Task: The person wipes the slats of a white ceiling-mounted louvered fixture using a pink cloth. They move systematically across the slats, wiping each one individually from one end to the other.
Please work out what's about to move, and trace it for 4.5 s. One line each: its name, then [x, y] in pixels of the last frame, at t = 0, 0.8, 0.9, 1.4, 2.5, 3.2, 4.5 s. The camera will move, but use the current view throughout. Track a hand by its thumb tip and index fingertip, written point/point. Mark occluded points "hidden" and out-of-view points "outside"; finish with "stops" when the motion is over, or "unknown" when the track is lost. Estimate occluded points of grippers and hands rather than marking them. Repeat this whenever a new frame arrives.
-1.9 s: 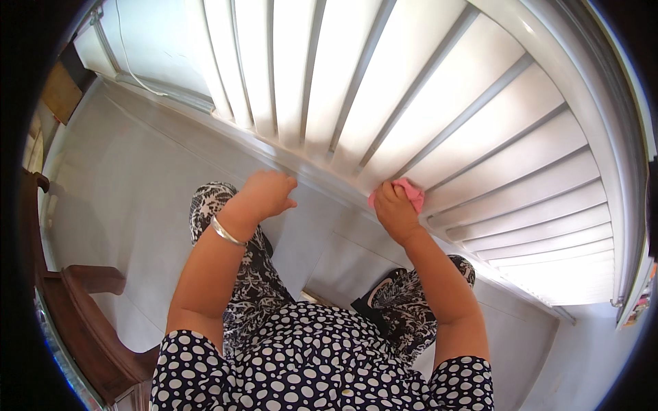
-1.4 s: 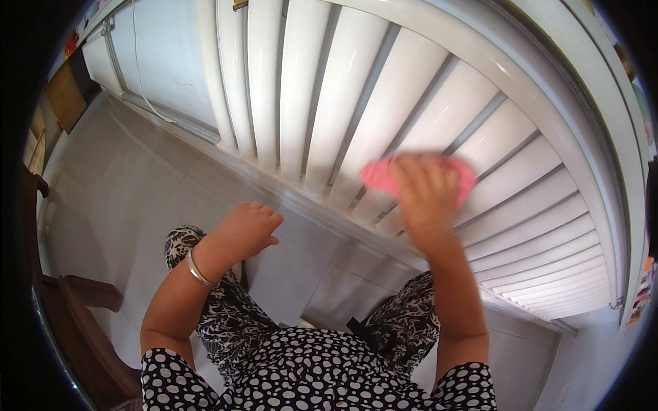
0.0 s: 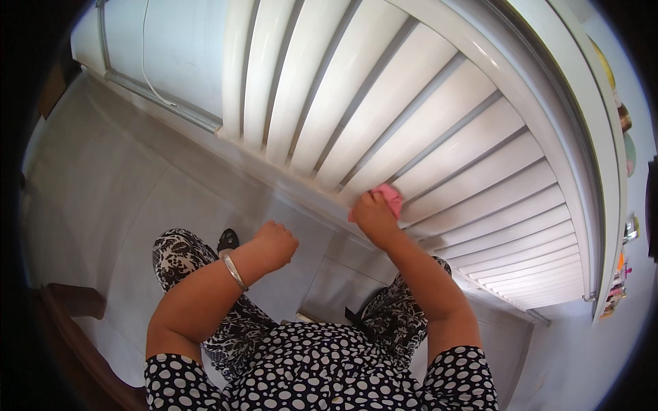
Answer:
pink cloth: [382, 200] [413, 131] [399, 145] [351, 190] [389, 166] [375, 167] [329, 183]
right hand: [365, 215]/[363, 209] [387, 142]/[384, 132] [375, 156]/[371, 147] [334, 207]/[330, 197] [371, 173]/[367, 160] [349, 181]/[342, 168] [314, 200]/[311, 191]

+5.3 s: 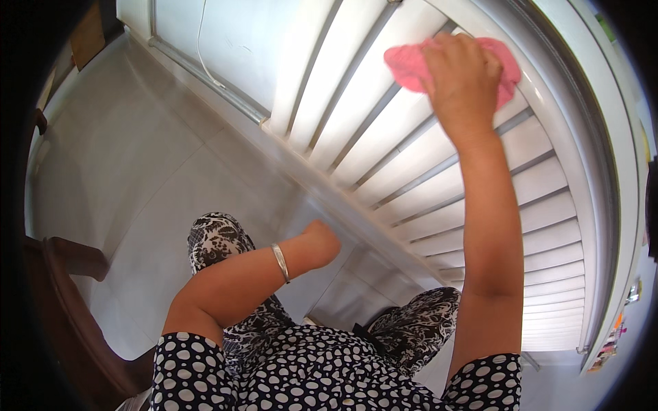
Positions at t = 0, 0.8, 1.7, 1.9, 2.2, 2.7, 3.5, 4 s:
pink cloth: [452, 70] [351, 178] [401, 135] [377, 167] [360, 189] [426, 57] [341, 149] [366, 147]
right hand: [434, 67]/[430, 56] [337, 193]/[334, 185] [387, 142]/[376, 127] [359, 179]/[353, 168] [339, 205]/[339, 202] [408, 65]/[395, 43] [323, 164]/[319, 157] [349, 160]/[344, 150]

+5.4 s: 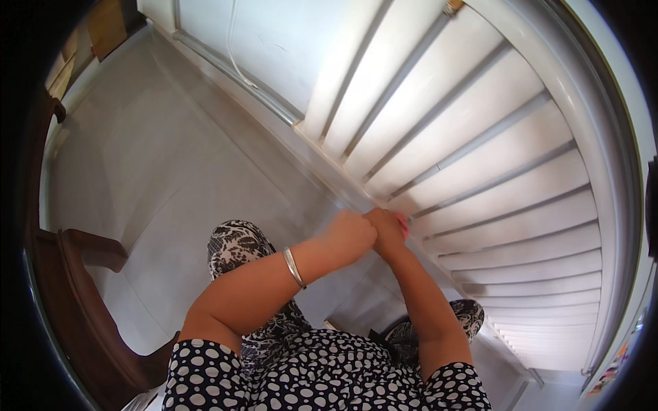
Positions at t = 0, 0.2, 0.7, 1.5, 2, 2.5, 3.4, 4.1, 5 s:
pink cloth: [400, 224] [393, 235] [418, 233] [363, 187] outside [322, 45] [307, 114] [299, 10] [288, 127]
left hand: [364, 249]/[358, 246] [372, 229]/[367, 225] [397, 217]/[404, 215] [360, 179]/[363, 161] outside [332, 38]/[324, 28] [315, 104]/[307, 99] [319, 6]/outside [295, 103]/[290, 102]
right hand: [367, 235]/[368, 233] [387, 229]/[388, 222] [443, 224]/[425, 206] [412, 262]/[420, 251] [404, 263]/[412, 254] [398, 279]/[406, 268] [395, 270]/[402, 261] [388, 283]/[393, 272] [392, 277]/[398, 268]

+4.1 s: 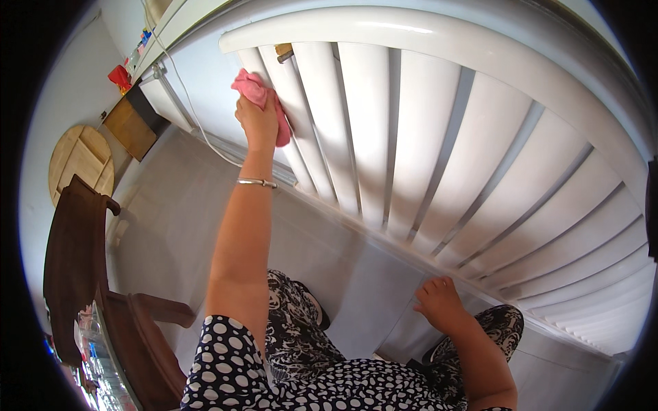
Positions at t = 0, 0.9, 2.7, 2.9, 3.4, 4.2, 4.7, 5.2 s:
pink cloth: [262, 104] [305, 193] [321, 182] [302, 154] [282, 103] [315, 185] [318, 201] [287, 117]
left hand: [273, 94]/[254, 91] [303, 172]/[300, 172] [323, 175]/[308, 170] [310, 149]/[287, 140] [289, 95]/[275, 87] [324, 182]/[298, 171] [323, 197]/[306, 189] [296, 112]/[283, 103]

